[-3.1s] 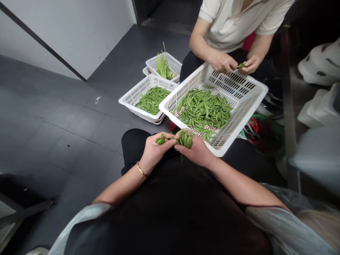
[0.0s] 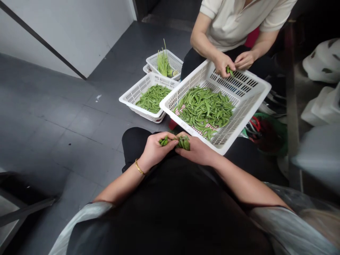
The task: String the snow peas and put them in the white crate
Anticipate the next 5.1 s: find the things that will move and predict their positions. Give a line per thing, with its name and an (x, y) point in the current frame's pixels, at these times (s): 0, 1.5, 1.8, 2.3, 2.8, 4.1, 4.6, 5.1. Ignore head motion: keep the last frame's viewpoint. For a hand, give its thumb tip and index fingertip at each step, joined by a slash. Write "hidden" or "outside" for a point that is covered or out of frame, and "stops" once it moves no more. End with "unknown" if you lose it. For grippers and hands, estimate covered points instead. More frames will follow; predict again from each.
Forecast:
bunch of snow peas: (164, 142) (163, 144) (138, 133) (163, 154) (154, 138) (158, 138) (144, 136) (156, 143)
bunch of snow peas: (184, 143) (183, 147) (219, 130) (173, 157) (183, 149) (183, 138) (192, 143) (207, 138)
left hand: (179, 142)/(179, 142) (175, 137)/(173, 143) (148, 124)/(150, 125) (175, 154)/(173, 153) (169, 140)/(164, 143) (173, 141)/(172, 137) (157, 131)/(157, 131) (171, 146)/(174, 146)
right hand: (176, 150)/(175, 144) (174, 143)/(178, 144) (197, 132)/(197, 133) (168, 168)/(176, 166) (171, 150)/(180, 156) (175, 145)/(171, 130) (181, 141)/(178, 138) (189, 138)/(190, 146)

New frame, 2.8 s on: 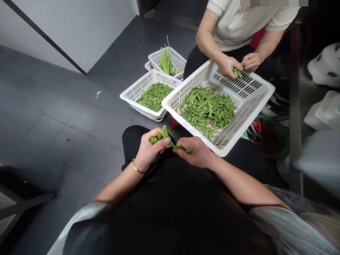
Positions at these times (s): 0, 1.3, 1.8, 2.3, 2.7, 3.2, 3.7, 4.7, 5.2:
bunch of snow peas: (157, 137) (160, 137) (146, 135) (158, 142) (160, 147) (145, 137) (163, 145) (156, 139) (148, 134)
bunch of snow peas: (186, 149) (185, 137) (195, 143) (211, 139) (181, 158) (196, 137) (186, 139) (184, 140) hidden
left hand: (171, 140)/(167, 142) (176, 141)/(174, 136) (160, 130)/(159, 130) (173, 146)/(176, 145) (172, 150)/(174, 152) (159, 131)/(158, 135) (179, 150)/(176, 146) (172, 142)/(168, 138) (163, 132)/(159, 133)
right hand: (173, 150)/(182, 156) (176, 145)/(173, 129) (184, 141)/(180, 138) (192, 138)/(193, 146) (182, 151)/(178, 150) (183, 136)/(181, 142) (178, 137)/(179, 143) (182, 144)/(177, 131) (175, 147)/(176, 148)

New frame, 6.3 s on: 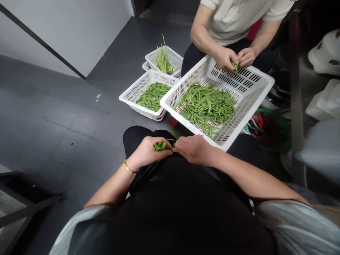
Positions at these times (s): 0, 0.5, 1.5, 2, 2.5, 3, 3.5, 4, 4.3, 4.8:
bunch of snow peas: (160, 146) (131, 132) (171, 139) (164, 133) (158, 138) (149, 135) (147, 142) (155, 138) (155, 139) (134, 131)
bunch of snow peas: hidden hidden hidden hidden (187, 123) (196, 126) (187, 132) (178, 137) (174, 140) (190, 129)
left hand: (174, 154)/(173, 150) (136, 125)/(140, 126) (178, 142)/(175, 140) (171, 134)/(169, 127) (170, 137)/(169, 132) (160, 130)/(153, 131) (158, 140)/(159, 132) (165, 132)/(162, 134) (167, 138)/(166, 134) (140, 122)/(137, 126)
right hand: (173, 150)/(178, 154) (185, 152)/(185, 144) (179, 116)/(174, 119) (172, 129)/(170, 115) (179, 124)/(178, 120) (187, 125)/(186, 129) (168, 143)/(174, 143) (170, 129)/(174, 132) (170, 131)/(171, 135) (180, 130)/(181, 132)

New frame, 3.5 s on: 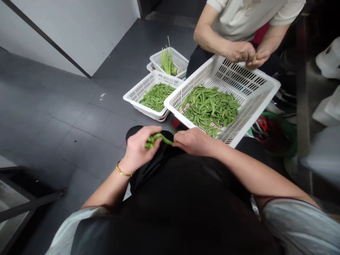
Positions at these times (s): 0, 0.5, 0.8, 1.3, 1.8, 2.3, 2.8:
bunch of snow peas: (151, 142) (159, 138) (159, 139) (138, 131) (149, 137) (163, 146) (163, 138)
bunch of snow peas: (191, 133) (182, 138) (178, 141) (194, 130) (183, 139) hidden hidden
left hand: (162, 140)/(164, 132) (169, 132)/(165, 134) (171, 139)/(170, 134) (145, 122)/(141, 125) (159, 131)/(157, 132) (176, 144)/(177, 145) (170, 131)/(171, 133)
right hand: (172, 144)/(177, 143) (174, 129)/(178, 133) (174, 131)/(175, 135) (184, 131)/(185, 133) (180, 124)/(170, 122) (181, 132)/(178, 130) (190, 127)/(188, 130)

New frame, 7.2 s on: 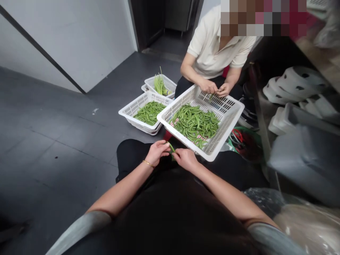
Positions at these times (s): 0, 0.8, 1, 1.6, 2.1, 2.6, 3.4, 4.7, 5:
single snow pea pod: (172, 149) (182, 155) (182, 146) (183, 144) hidden hidden hidden hidden hidden
left hand: (172, 145)/(169, 143) (186, 150)/(187, 151) (182, 143)/(179, 144) (182, 149)/(179, 149) (148, 110)/(145, 108) (152, 125)/(151, 125) (165, 136)/(165, 135) (186, 105)/(199, 109) (198, 109)/(198, 115)
right hand: (172, 154)/(173, 158) (185, 142)/(185, 146) (193, 140)/(192, 143) (188, 139)/(185, 146) (181, 154)/(176, 146) (184, 117)/(194, 115) (199, 117)/(201, 117) (189, 115)/(193, 111) (194, 118)/(195, 115)

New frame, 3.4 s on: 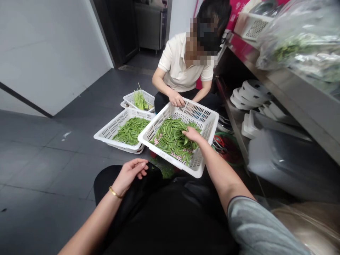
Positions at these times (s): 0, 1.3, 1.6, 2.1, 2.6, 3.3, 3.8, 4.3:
bunch of snow peas: hidden hidden (183, 135) (192, 140) (173, 159) (176, 167) (194, 153) (170, 176)
single snow pea pod: hidden hidden hidden (174, 134) (153, 158) (159, 169) (157, 183) (158, 182)
left hand: (148, 163)/(149, 160) (168, 123)/(181, 126) (180, 126)/(181, 132) (175, 127)/(176, 129) (144, 152)/(148, 155) (157, 166)/(159, 163) (157, 179)/(164, 177) (163, 187)/(163, 189)
right hand: (183, 132)/(185, 131) (172, 132)/(176, 126) (177, 134)/(178, 130) (185, 131)/(186, 128) (164, 158)/(166, 151) (170, 174)/(167, 172) (185, 158)/(187, 152) (163, 179)/(163, 177)

